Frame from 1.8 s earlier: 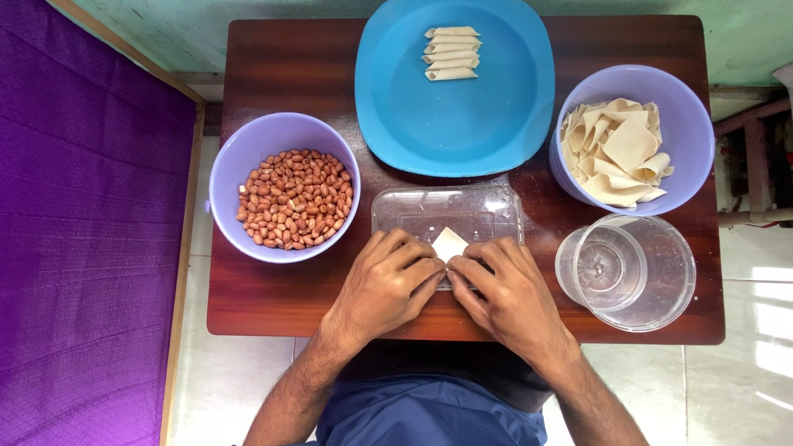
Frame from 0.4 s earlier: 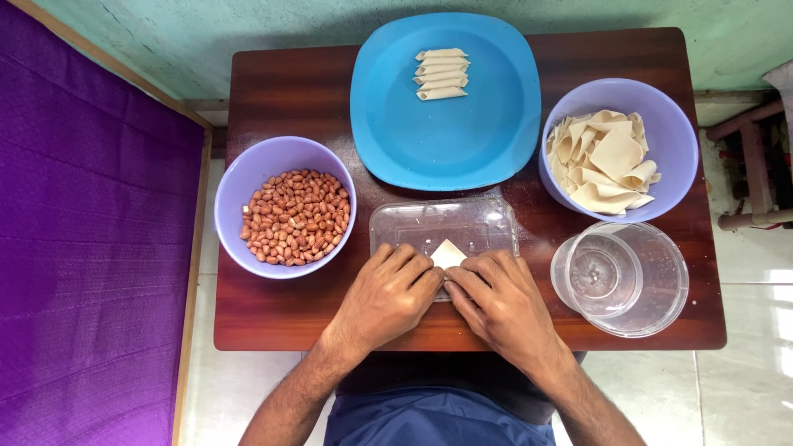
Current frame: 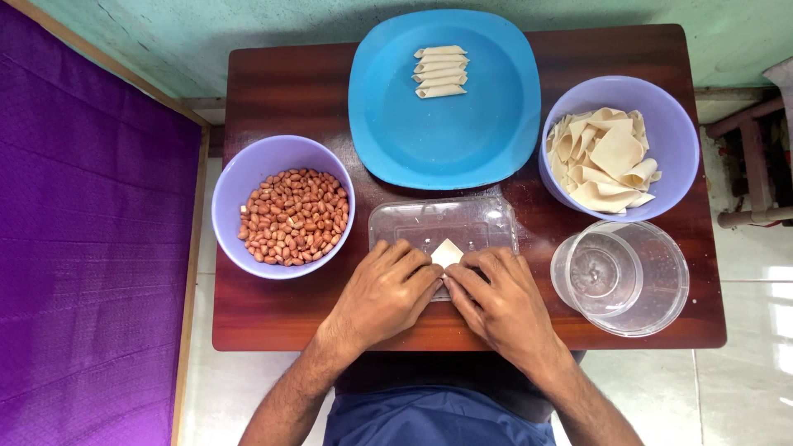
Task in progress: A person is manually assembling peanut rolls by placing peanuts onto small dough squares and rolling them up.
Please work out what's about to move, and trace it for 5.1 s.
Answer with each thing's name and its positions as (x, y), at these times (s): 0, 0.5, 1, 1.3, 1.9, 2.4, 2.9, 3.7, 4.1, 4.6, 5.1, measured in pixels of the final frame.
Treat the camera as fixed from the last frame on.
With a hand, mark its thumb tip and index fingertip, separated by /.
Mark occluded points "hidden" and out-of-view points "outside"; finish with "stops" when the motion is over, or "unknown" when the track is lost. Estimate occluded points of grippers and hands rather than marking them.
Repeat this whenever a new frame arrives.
left hand: (435, 277)/(434, 268) (434, 272)/(432, 270) (433, 270)/(433, 270) (435, 273)/(435, 269) (435, 270)/(436, 269) (431, 266)/(432, 268) (429, 264)/(429, 266) (433, 263)/(433, 263) (432, 261)/(433, 259) stops
right hand: (451, 285)/(449, 269) (452, 284)/(450, 268) (451, 276)/(451, 274) (453, 274)/(452, 272) (454, 272)/(454, 270) (454, 270)/(453, 267) (455, 269)/(453, 266) (454, 265)/(449, 262) stops

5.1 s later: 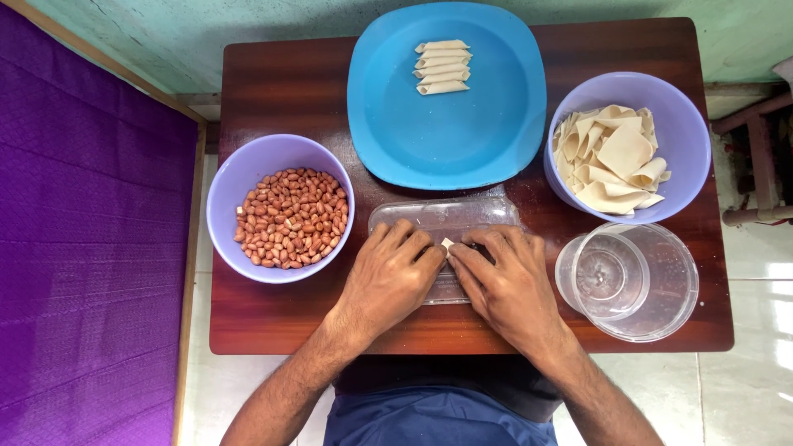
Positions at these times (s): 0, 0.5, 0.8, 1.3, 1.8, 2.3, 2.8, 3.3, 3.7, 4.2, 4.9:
small cream dough wrapper: (447, 247) (448, 247) (446, 249) (445, 247) (445, 249) (453, 240) (446, 266) (452, 273) (460, 279) (488, 283) (521, 314)
left hand: (435, 253)/(433, 254) (436, 251)/(434, 249) (433, 253)/(431, 252) (432, 250)/(431, 248) (433, 250)/(430, 246) (445, 279)/(437, 257) (455, 293)/(455, 259) (450, 282)/(462, 268) (459, 284)/(469, 273) (487, 289)/(495, 277) (516, 321)/(524, 314)
right hand: (456, 259)/(453, 253) (457, 258)/(454, 252) (457, 256)/(454, 252) (455, 255)/(452, 250) (452, 255)/(451, 246) (454, 253)/(465, 234) (452, 275)/(463, 257) (488, 313)/(511, 287) (637, 313)/(623, 282) (599, 378)/(608, 291) (562, 352)/(572, 361)

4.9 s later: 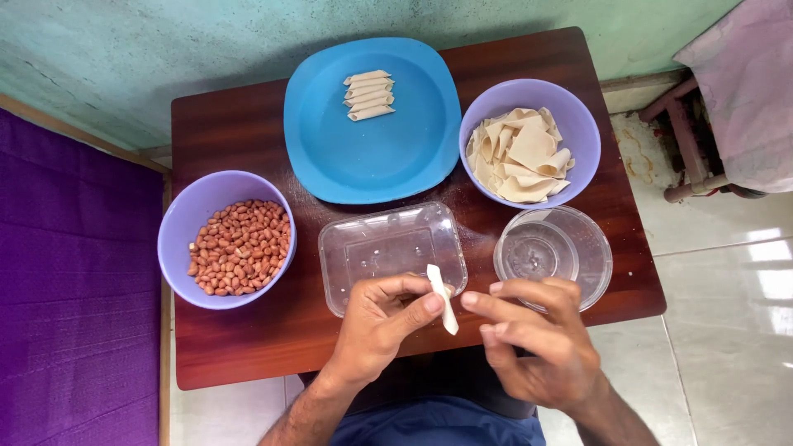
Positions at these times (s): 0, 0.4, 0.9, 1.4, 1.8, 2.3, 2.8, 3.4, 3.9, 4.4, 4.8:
small cream dough wrapper: (441, 299) (436, 304) (433, 303) (422, 299) (400, 305) (376, 310) (394, 297) (399, 291) (403, 289) (394, 289) (383, 297)
left hand: (437, 305)/(445, 299) (432, 311)/(438, 304) (428, 311)/(434, 306) (420, 307)/(423, 298) (400, 307)/(405, 299) (375, 308)/(385, 299) (395, 304)/(401, 290) (395, 299)/(409, 277) (400, 300)/(408, 279) (404, 308)/(400, 284) (393, 314)/(394, 294)
right hand: (480, 327)/(487, 334) (463, 326)/(480, 327) (457, 322)/(473, 322) (446, 303)/(434, 281) (433, 308)/(426, 291) (428, 310)/(427, 296) (432, 313)/(438, 298) (508, 270)/(523, 268) (523, 249)/(512, 240) (405, 304)/(400, 285) (398, 311)/(392, 295)

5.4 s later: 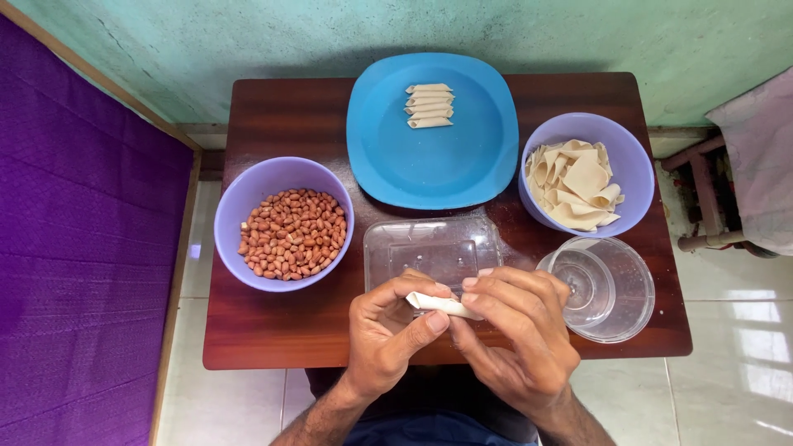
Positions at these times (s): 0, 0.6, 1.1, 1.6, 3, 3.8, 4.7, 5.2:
small cream dough wrapper: (442, 305) (435, 269) (446, 232) (448, 228) (434, 223) (433, 226) (436, 221) (429, 222)
left hand: (443, 323)/(445, 297) (429, 282)/(430, 259) (436, 247)/(438, 220) (440, 237)/(441, 219) (429, 232)/(427, 217) (427, 233)/(425, 220) (430, 239)/(430, 216) (431, 239)/(426, 212)
right hand: (447, 311)/(467, 298) (438, 278)/(447, 261) (444, 247)/(450, 224) (449, 243)/(454, 214) (437, 238)/(439, 217) (437, 240)/(440, 217) (440, 239)/(445, 217) (441, 242)/(435, 215)

